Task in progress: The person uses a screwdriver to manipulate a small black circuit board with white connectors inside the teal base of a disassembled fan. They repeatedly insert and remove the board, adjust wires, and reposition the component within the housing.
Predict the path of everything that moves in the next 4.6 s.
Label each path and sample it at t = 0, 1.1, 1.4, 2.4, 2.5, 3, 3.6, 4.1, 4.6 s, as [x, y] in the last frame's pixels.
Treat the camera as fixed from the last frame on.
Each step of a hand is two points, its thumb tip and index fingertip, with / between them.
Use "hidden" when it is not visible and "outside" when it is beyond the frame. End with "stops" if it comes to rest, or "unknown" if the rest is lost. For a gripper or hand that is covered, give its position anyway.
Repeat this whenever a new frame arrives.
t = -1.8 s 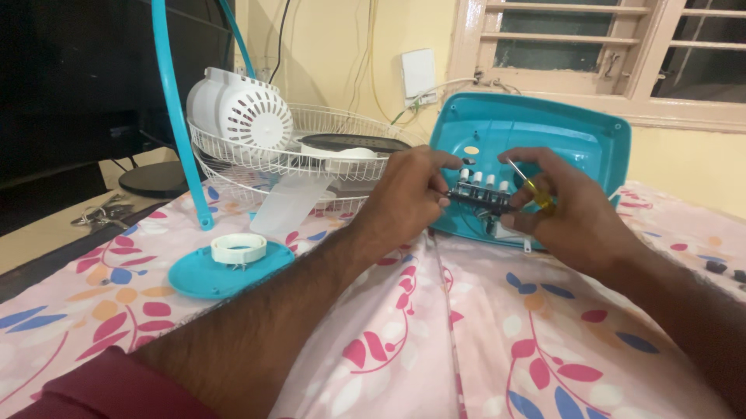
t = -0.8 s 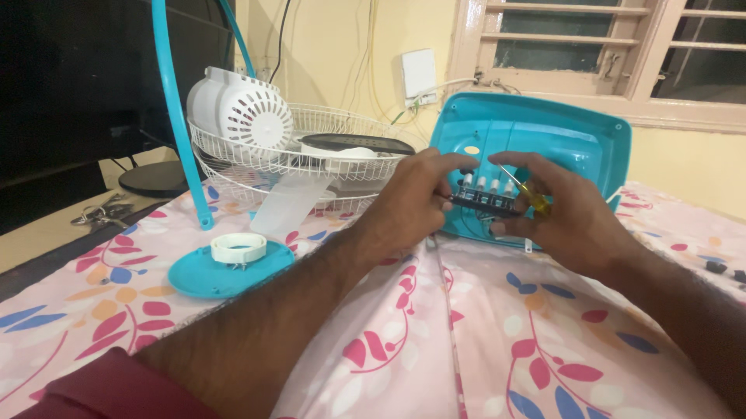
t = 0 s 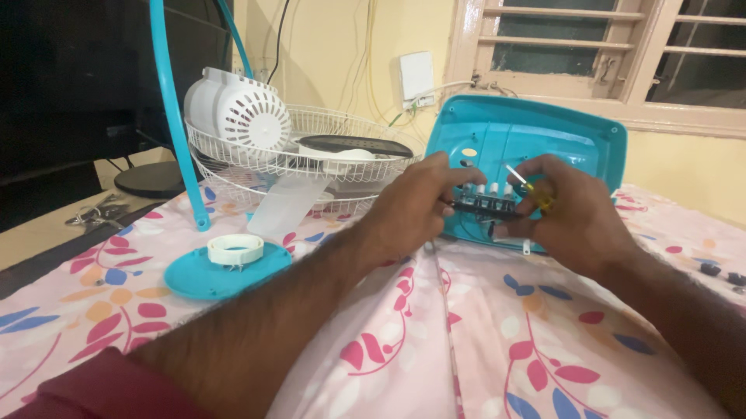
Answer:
yellow-handled screwdriver: [534, 192] [547, 178] [545, 179] [561, 175] [562, 175] [559, 177] [566, 172] [605, 163] [554, 208]
black switch board with white buttons: [484, 204] [486, 193] [480, 189] [482, 183] [482, 182] [482, 184] [474, 179] [461, 173] [469, 173]
left hand: [438, 212]/[480, 185] [439, 201]/[470, 166] [429, 198]/[460, 160] [449, 199]/[449, 175] [452, 196]/[454, 179] [463, 198]/[451, 178] [456, 190]/[445, 174] [437, 181]/[446, 188] [447, 183]/[455, 190]
right hand: [496, 234]/[519, 179] [504, 224]/[528, 197] [503, 222]/[528, 206] [516, 207]/[522, 199] [516, 207]/[525, 198] [513, 208]/[522, 197] [526, 198]/[533, 185] [547, 189]/[559, 177] [525, 227]/[527, 232]

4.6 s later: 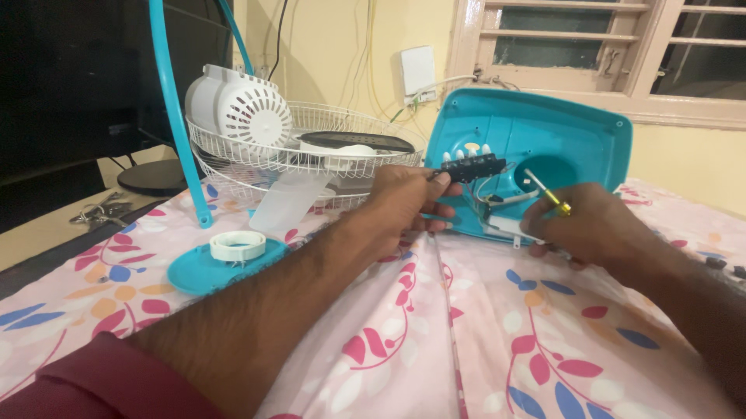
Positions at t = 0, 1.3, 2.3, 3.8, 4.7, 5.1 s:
yellow-handled screwdriver: [557, 203] [597, 165] [556, 184] [544, 204] [583, 176] [578, 171]
black switch board with white buttons: [471, 168] [457, 149] [477, 150] [490, 177] [485, 168] [482, 163]
white cylindrical capacitor: [506, 227] [541, 193] [520, 198] [511, 220] [516, 197] [521, 179]
left hand: [448, 177]/[457, 185] [439, 171]/[450, 186] [452, 167]/[466, 183] [459, 183]/[467, 201] [457, 179]/[469, 197] [454, 177]/[466, 195]
right hand: [528, 221]/[530, 227] [555, 194]/[554, 185] [518, 190]/[529, 194] [515, 236]/[539, 202] [536, 210]/[540, 188] [530, 196]/[542, 182]

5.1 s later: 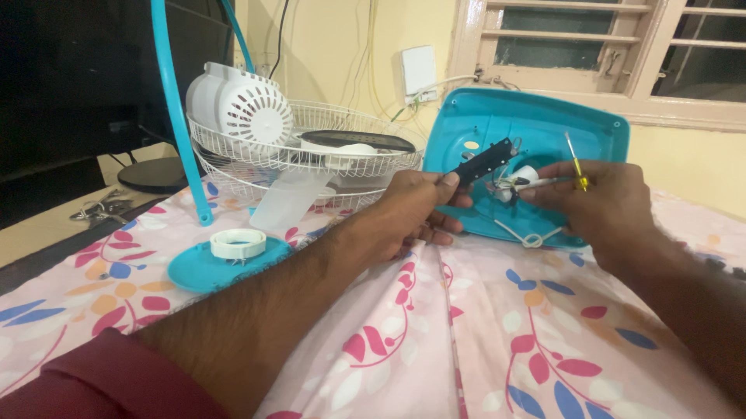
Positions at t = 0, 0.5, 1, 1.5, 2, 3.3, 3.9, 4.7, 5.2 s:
yellow-handled screwdriver: [578, 171] [547, 181] [575, 170] [586, 146] [578, 149] [602, 147] [595, 144] [588, 146] [574, 155]
black switch board with white buttons: [483, 163] [482, 167] [479, 175] [461, 161] [479, 175] [484, 166] stops
white cylindrical capacitor: [521, 179] [506, 183] [502, 191] [510, 165] [515, 162] [530, 168] [526, 170] [521, 173] [502, 188]
left hand: [454, 177]/[467, 194] [453, 177]/[464, 193] [450, 182]/[458, 195] [436, 176]/[443, 197] [447, 186]/[453, 193] [453, 174]/[447, 201] [450, 175]/[448, 200] [451, 176]/[453, 192] [453, 174]/[457, 180]
right hand: [530, 196]/[542, 183] [513, 209]/[526, 198] [523, 194]/[530, 184] [528, 168]/[533, 157] [525, 164]/[533, 154] [545, 168]/[549, 157] [536, 165]/[548, 144] [536, 166]/[542, 153] [525, 183]/[529, 172]

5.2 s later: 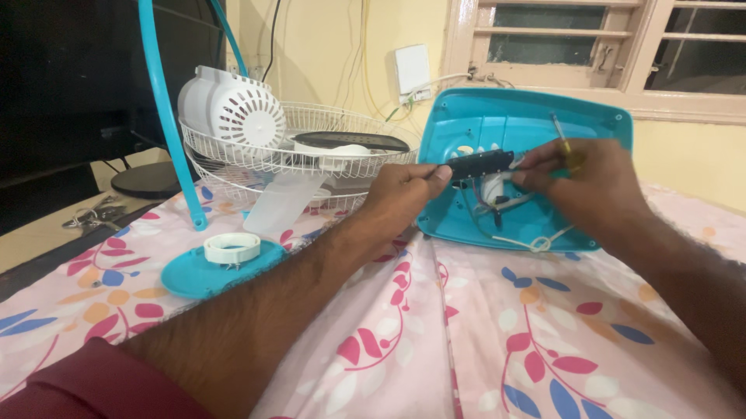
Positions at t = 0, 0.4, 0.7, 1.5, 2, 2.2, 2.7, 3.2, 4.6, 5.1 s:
yellow-handled screwdriver: [568, 152] [600, 137] [562, 146] [574, 150] [572, 149] [561, 155] [556, 168] [557, 164] [564, 158] [551, 166]
black switch board with white buttons: [479, 164] [478, 161] [478, 161] [482, 164] [480, 164] [479, 169] [480, 182] [478, 174] [480, 181] [472, 184]
left hand: [447, 173]/[452, 179] [447, 171]/[439, 198] [449, 164]/[442, 166] [458, 184]/[447, 174] [457, 190]/[449, 167] [454, 189]/[446, 154] [442, 199]/[463, 155] [442, 187]/[459, 146] [440, 197]/[470, 157] [435, 195]/[469, 163]
right hand: [519, 181]/[523, 170] [542, 152]/[541, 142] [512, 168]/[506, 154] [518, 182]/[519, 168] [514, 182]/[514, 158] [507, 195]/[505, 152] [502, 209]/[507, 165] [504, 201]/[501, 156] [514, 197]/[522, 188] [505, 205]/[514, 195]

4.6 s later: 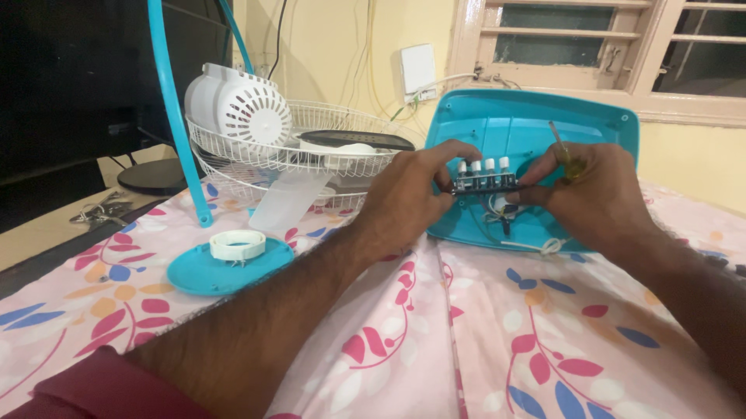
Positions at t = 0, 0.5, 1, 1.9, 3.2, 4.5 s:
yellow-handled screwdriver: [569, 161] [556, 169] [557, 164] [550, 170] [530, 175] [541, 172]
left hand: [444, 198]/[475, 159] [439, 196]/[474, 164] [446, 191]/[454, 143] [447, 192]/[467, 150] [429, 207]/[474, 164] [429, 196]/[455, 158]
right hand: [519, 199]/[526, 190] [510, 207]/[518, 197] [511, 205]/[509, 159] [506, 209]/[509, 165] [507, 203]/[483, 167] [501, 206]/[502, 165]

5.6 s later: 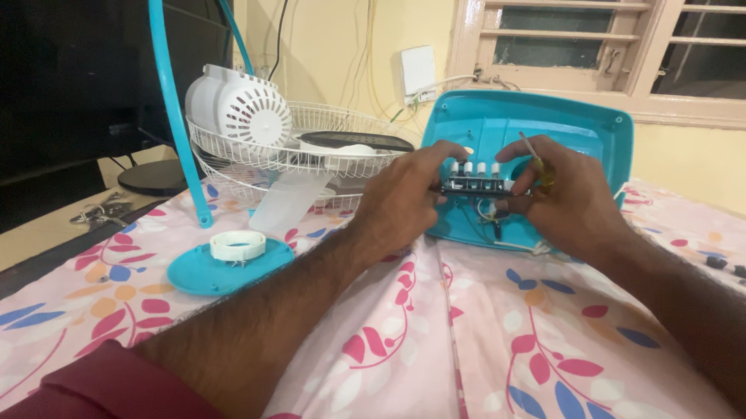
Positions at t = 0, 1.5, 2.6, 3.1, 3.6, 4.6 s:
yellow-handled screwdriver: [542, 170] [586, 146] [561, 153] [549, 161] stops
black switch board with white buttons: [474, 185] [478, 154] [478, 158] [471, 165] [476, 169] [493, 178]
teal fan base housing: [526, 168] [526, 168] [526, 168] [526, 168] [526, 168] [545, 173]
left hand: [435, 197]/[463, 157] [446, 174]/[441, 169] [448, 183]/[446, 186] [451, 196]/[444, 202] [445, 216]/[446, 210] [447, 192]/[431, 181]
right hand: [505, 208]/[503, 161] [525, 171]/[532, 147] [508, 168]/[514, 159] [501, 177]/[499, 156] [491, 163]/[496, 164] [510, 171]/[511, 170]

